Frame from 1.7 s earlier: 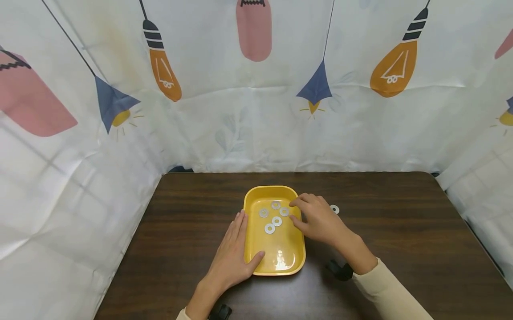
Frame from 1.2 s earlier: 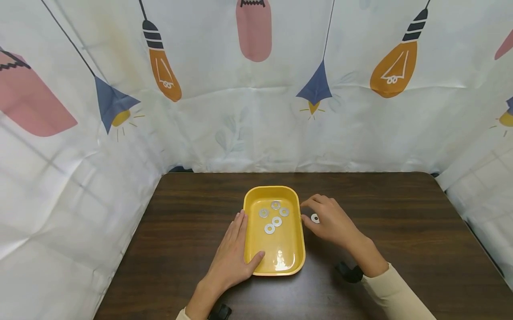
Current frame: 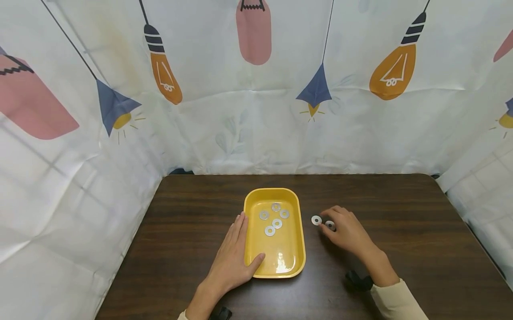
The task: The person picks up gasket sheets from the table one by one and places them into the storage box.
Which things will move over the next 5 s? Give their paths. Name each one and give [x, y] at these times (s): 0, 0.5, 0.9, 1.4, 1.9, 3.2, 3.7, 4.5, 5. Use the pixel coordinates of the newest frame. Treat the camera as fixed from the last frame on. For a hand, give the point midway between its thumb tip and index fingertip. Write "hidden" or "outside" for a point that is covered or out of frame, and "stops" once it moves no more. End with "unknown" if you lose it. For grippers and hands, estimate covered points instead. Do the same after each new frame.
right hand: [315, 224] [322, 229] [322, 230] [324, 230] stops

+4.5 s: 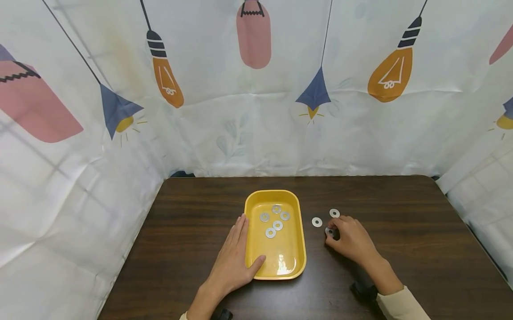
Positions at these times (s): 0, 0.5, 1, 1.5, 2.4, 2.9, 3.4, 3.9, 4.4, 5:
silver metal washer: [329, 231] [330, 232] [329, 230] [325, 227] [316, 221] [312, 218] [310, 217] [305, 219] [301, 217] [296, 218]
right hand: [323, 235] [324, 236] [323, 234] [319, 231] [311, 225] [306, 222] [304, 221] [299, 222] [294, 221] [290, 222]

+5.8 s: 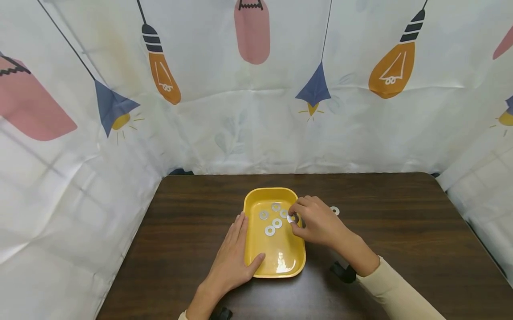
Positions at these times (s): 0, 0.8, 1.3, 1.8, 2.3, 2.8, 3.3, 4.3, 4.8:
silver metal washer: [291, 219] [286, 219] [285, 221] [282, 233] stops
right hand: [285, 222] [280, 222] [277, 224] [276, 224] [281, 222] [290, 224] [299, 222] [308, 224] [308, 225]

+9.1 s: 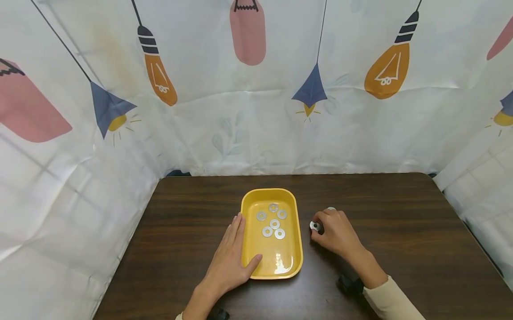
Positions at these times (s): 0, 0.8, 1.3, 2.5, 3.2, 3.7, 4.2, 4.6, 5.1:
silver metal washer: [314, 226] [312, 224] [308, 222] [295, 218] [290, 215] [287, 214] [286, 216] [280, 221] [281, 222]
right hand: [308, 229] [306, 228] [301, 226] [288, 221] [282, 219] [280, 219] [278, 221] [278, 219] [282, 218]

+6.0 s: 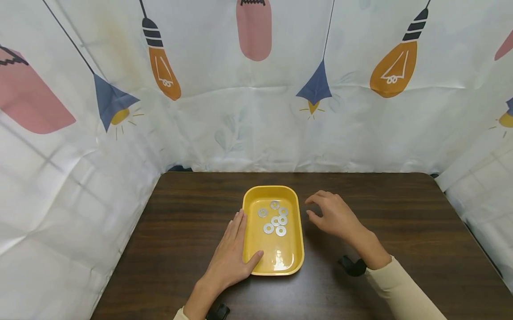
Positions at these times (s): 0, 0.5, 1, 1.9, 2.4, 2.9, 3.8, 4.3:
silver metal washer: [333, 209] [333, 209] [333, 209] [333, 209] [333, 210] [335, 212] [342, 219] [346, 222]
right hand: [300, 212] [312, 211] [319, 210] [323, 212] [323, 214] [326, 215] [328, 219] [337, 227]

